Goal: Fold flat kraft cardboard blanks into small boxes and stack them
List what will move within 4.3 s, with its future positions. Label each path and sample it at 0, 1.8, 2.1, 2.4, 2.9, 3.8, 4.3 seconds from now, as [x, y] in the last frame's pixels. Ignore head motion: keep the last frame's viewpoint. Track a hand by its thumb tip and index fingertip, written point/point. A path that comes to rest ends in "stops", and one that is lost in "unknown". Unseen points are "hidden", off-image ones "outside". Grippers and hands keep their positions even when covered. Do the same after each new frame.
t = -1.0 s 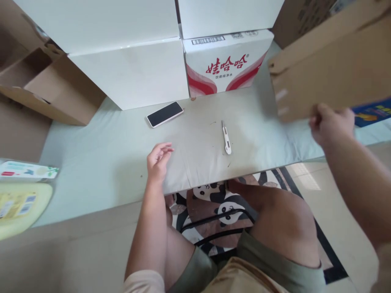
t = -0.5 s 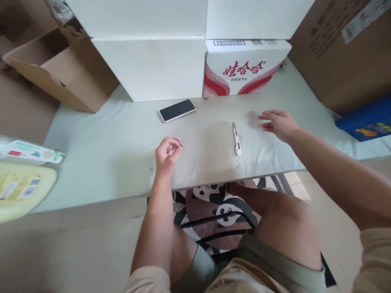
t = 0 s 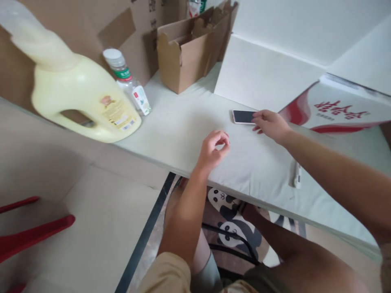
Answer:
small kraft cardboard box: [185, 55] [237, 157] [239, 159] [224, 147] [250, 134] [251, 149] [231, 155]
left hand: [228, 145]/[226, 147] [267, 141]/[256, 132] [268, 141]/[262, 137] [242, 128]/[240, 125] [258, 139]/[253, 150] [273, 148]/[268, 131] [265, 146]/[264, 137]
right hand: [253, 120]/[253, 118] [325, 176]/[318, 168] [335, 184]/[318, 175] [317, 176]/[307, 165] [318, 188]/[338, 164] [311, 191]/[305, 180] [297, 173]/[297, 164]

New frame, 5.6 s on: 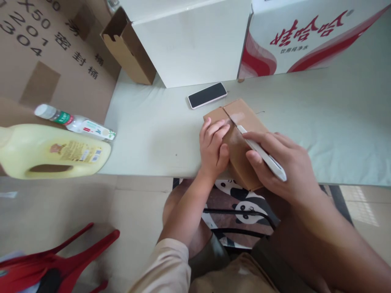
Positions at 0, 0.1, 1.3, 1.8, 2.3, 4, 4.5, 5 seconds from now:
small kraft cardboard box: [239, 140] [240, 140] [244, 144] [229, 146] [236, 131] [236, 149] [248, 183] hidden
white utility knife: [260, 151] [260, 151] outside [298, 130] [270, 128] stops
left hand: [226, 147]/[231, 126] [226, 147]/[231, 127] [221, 146]/[224, 126] [204, 145]/[209, 128] unknown
right hand: [245, 153]/[240, 142] [250, 151]/[242, 141] [359, 227]/[321, 214] [282, 136]/[287, 125] [273, 137]/[262, 144] [307, 133]/[286, 134] [282, 148]/[274, 133] [320, 119]/[288, 122]

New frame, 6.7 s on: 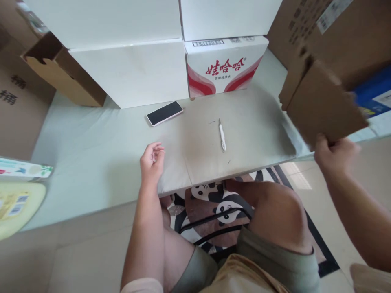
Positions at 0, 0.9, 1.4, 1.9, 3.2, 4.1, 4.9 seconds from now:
small kraft cardboard box: [321, 102] [287, 132] [324, 68] [267, 62] hidden hidden hidden
small kraft cardboard box: [63, 75] [63, 75] [63, 75] [63, 75] [63, 75] [79, 105] [213, 144]
left hand: [163, 150]/[161, 144] [167, 150]/[167, 146] [174, 148]/[176, 148] [174, 149]/[176, 148] [138, 166]/[137, 168] [113, 164]/[107, 166] [128, 162]/[143, 163]
right hand: [313, 139]/[318, 147] [300, 153]/[306, 156] [311, 99]/[318, 95] [260, 126]/[262, 121] [233, 135]/[228, 126] [33, 131]/[17, 122] unknown

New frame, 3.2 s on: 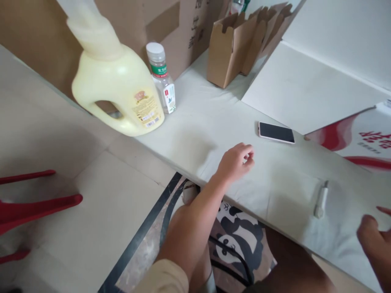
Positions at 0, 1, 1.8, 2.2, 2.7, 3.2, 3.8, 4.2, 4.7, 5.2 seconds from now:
small kraft cardboard box: [228, 50] [214, 70] [312, 195] [275, 182] [258, 173] [250, 141] [288, 166] [274, 164] [289, 174] [290, 169]
white utility knife: [321, 199] [321, 199] [321, 199] [321, 199] [321, 199] [321, 199] [321, 199] [321, 199] outside outside
left hand: [249, 160]/[252, 162] [234, 143]/[234, 141] [304, 171]/[289, 174] [296, 156]/[301, 146] [285, 149]/[288, 151] [271, 140]/[267, 137] [322, 185]/[305, 175] [338, 200]/[337, 193] [345, 214]/[353, 204] [350, 224]/[344, 202]
right hand: [364, 213]/[367, 201] [212, 76]/[211, 62] unknown

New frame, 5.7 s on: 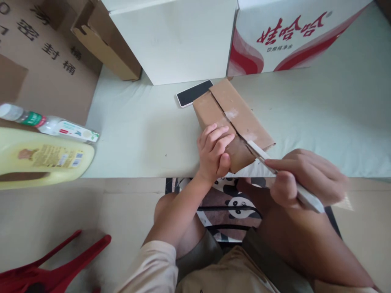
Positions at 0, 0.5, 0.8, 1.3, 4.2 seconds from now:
small kraft cardboard box: [232, 125] [234, 125] [228, 125] [226, 112] [216, 126]
white utility knife: [284, 175] [281, 134] [281, 121] [268, 111] hidden
left hand: [226, 157]/[234, 137] [223, 155]/[230, 140] [211, 152]/[219, 139] [195, 132]/[191, 130] [168, 125]/[176, 126]

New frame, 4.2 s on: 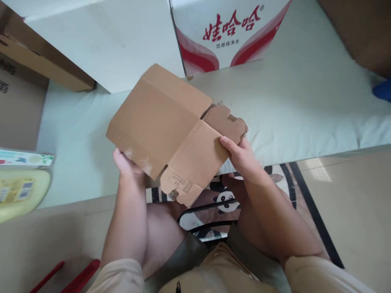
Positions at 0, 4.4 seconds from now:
left hand: [125, 138]/[136, 138] [82, 165]/[100, 170]

